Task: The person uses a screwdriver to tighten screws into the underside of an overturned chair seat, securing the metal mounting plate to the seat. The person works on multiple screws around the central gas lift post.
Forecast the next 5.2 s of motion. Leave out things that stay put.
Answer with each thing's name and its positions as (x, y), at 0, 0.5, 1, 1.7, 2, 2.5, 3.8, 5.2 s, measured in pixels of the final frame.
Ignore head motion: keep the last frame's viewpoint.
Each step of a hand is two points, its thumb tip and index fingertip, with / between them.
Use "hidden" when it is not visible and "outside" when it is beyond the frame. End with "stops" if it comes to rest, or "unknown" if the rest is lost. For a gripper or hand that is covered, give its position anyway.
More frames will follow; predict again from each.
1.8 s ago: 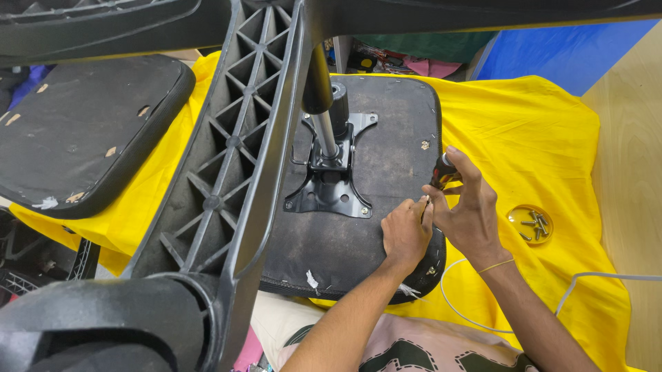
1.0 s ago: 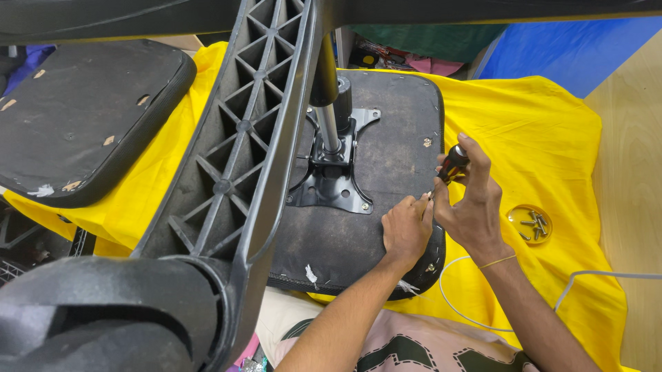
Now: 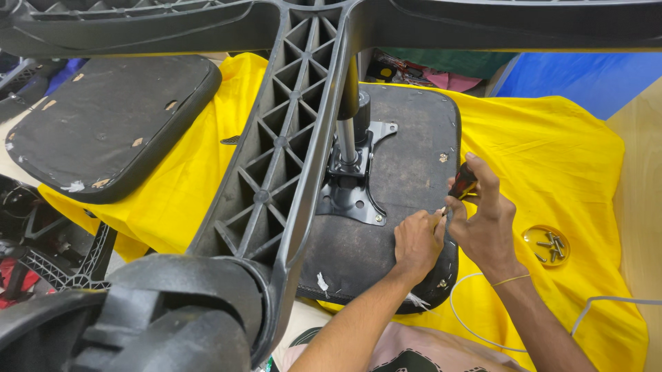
right hand: (447, 197)/(469, 158) (448, 196)/(475, 155) (449, 196)/(475, 158) (449, 196)/(487, 155) (451, 200)/(478, 161) (447, 198)/(477, 166) (451, 194)/(482, 158) (457, 200)/(471, 157)

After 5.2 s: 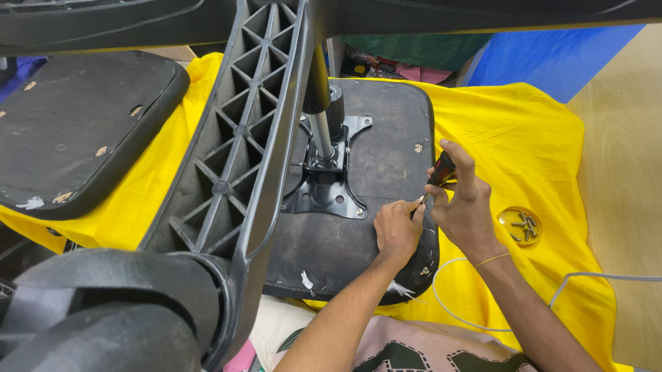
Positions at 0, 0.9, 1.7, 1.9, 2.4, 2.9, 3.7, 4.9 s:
red and black screwdriver: (439, 174) (443, 170) (450, 169) (444, 167) (483, 115) (456, 103) (436, 97) (457, 113)
right hand: (434, 185)/(443, 142) (421, 184)/(454, 137) (435, 181)/(464, 136) (435, 182)/(457, 134) (464, 120)/(516, 84) (438, 108)/(476, 70) (423, 107)/(450, 59) (465, 89)/(471, 72)

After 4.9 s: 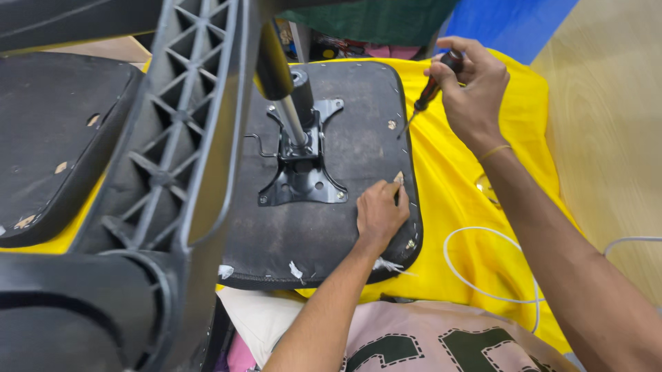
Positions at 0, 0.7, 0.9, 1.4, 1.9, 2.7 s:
red and black screwdriver: (429, 91) (431, 136) (420, 142) (416, 144) (407, 148) (407, 147)
right hand: (435, 66)/(439, 47) (432, 113)/(435, 96) (422, 138)/(423, 109) (400, 151)/(422, 109) (401, 158)/(406, 117) (387, 164)/(410, 116)

